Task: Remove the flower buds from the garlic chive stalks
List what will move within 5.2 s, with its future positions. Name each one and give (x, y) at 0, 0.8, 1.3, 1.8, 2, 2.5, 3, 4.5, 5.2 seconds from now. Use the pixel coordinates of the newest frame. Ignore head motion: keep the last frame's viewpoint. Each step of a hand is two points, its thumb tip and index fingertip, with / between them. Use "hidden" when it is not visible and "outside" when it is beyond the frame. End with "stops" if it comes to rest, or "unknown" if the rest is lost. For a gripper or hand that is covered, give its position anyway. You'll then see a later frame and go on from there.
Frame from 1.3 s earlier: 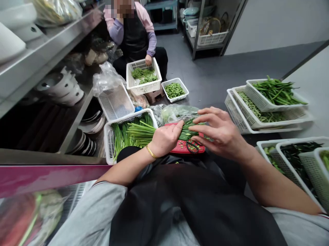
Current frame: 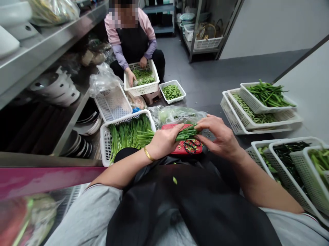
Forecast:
bunch of trimmed garlic chives: (169, 135) (174, 136) (177, 135) (177, 135) (178, 139) (174, 139) (177, 135) (156, 122) (129, 125)
left hand: (179, 138)/(184, 124) (183, 144)/(189, 122) (177, 137)/(178, 130) (179, 138)/(180, 132) (177, 140)/(183, 133) (179, 140)/(182, 135) (181, 139)/(183, 132) (156, 111)/(158, 106) (133, 122)/(130, 123)
right hand: (195, 133)/(193, 130) (245, 127)/(236, 115) (198, 140)/(197, 131) (196, 132)/(193, 132) (205, 122)/(199, 127) (190, 138)/(188, 139) (203, 112)/(199, 119) (158, 137)/(162, 119) (177, 141)/(177, 142)

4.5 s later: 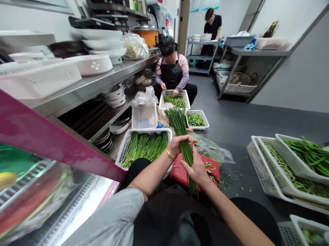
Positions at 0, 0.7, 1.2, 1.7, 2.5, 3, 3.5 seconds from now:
bunch of trimmed garlic chives: (185, 145) (153, 138) (154, 144) hidden hidden hidden hidden
clear plastic produce bag: (210, 148) (210, 148) (200, 138) (203, 144) stops
left hand: (190, 136)/(191, 132) (157, 136)/(154, 136) (163, 140)/(154, 139) (207, 156)/(206, 154) (207, 162)/(206, 163) stops
right hand: (181, 159)/(189, 143) (195, 171)/(193, 171) (214, 146)/(212, 147) (206, 164)/(208, 165) (207, 161)/(204, 158) stops

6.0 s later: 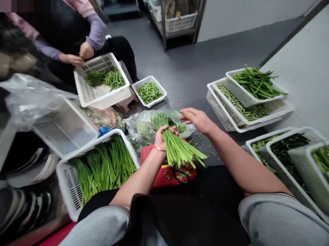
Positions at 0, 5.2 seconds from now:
large bunch of budded garlic chives: (172, 140) (116, 148)
left hand: (168, 126)/(172, 124) (150, 173)/(144, 171)
right hand: (181, 111)/(179, 115) (143, 176)/(143, 166)

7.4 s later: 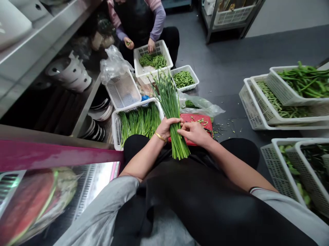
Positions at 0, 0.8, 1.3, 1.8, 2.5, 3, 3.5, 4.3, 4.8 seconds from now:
large bunch of budded garlic chives: (173, 118) (170, 110) (189, 119) (186, 122) (188, 124) (184, 122) (179, 121) (178, 123) (174, 125)
small handful of budded chive stalks: hidden hidden hidden hidden hidden (232, 101) outside (226, 121) (272, 100)
left hand: (180, 120)/(180, 119) (180, 121)/(181, 115) (185, 141)/(186, 135) (181, 144)/(184, 140) (182, 147)/(182, 143) (182, 145)/(184, 138) (180, 141)/(179, 136) (179, 145)/(181, 138) (174, 145)/(175, 140)
right hand: (178, 132)/(186, 137) (182, 156)/(186, 154) (204, 93)/(197, 94) (281, 91)/(277, 95) (231, 97)/(225, 102) (260, 68)/(242, 78) outside (233, 87)/(221, 95) unknown

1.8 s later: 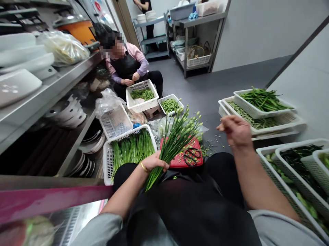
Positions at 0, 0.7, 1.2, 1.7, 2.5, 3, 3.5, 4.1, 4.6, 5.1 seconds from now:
large bunch of budded garlic chives: (170, 147) (172, 148) (169, 147) (164, 147) (164, 149) (160, 151) (150, 146) (157, 147) (155, 147) (153, 149)
small handful of budded chive stalks: hidden hidden (197, 127) (261, 127) (195, 144) (215, 127) (245, 102) (184, 131) (185, 140) (239, 114)
left hand: (168, 169)/(171, 164) (169, 172)/(169, 167) (168, 170)/(171, 163) (166, 166)/(167, 160) (166, 170)/(169, 162) (162, 171)/(164, 165) (155, 161)/(158, 154) (160, 167)/(161, 161) (158, 169)/(161, 162) (156, 169)/(161, 161)
right hand: (225, 118)/(226, 119) (196, 124)/(195, 127) (205, 106)/(199, 111) (293, 93)/(283, 95) (190, 120)/(188, 124) unknown

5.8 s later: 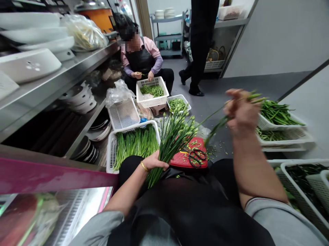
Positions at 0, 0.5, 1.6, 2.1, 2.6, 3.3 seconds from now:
large bunch of budded garlic chives: (168, 147) (163, 142) (164, 142) (167, 144) (165, 144) (166, 148)
small handful of budded chive stalks: (226, 119) (250, 114) (258, 110) (221, 122) (235, 110) (269, 101)
left hand: (168, 168)/(171, 161) (167, 159)/(169, 153) (169, 160)/(166, 157) (171, 163)/(169, 158) (168, 163)/(169, 157) (166, 170)/(165, 166)
right hand: (239, 84)/(233, 94) (267, 81)/(249, 95) outside/(320, 83) (213, 100)/(207, 106) (238, 88)/(235, 100) (324, 66)/(312, 81)

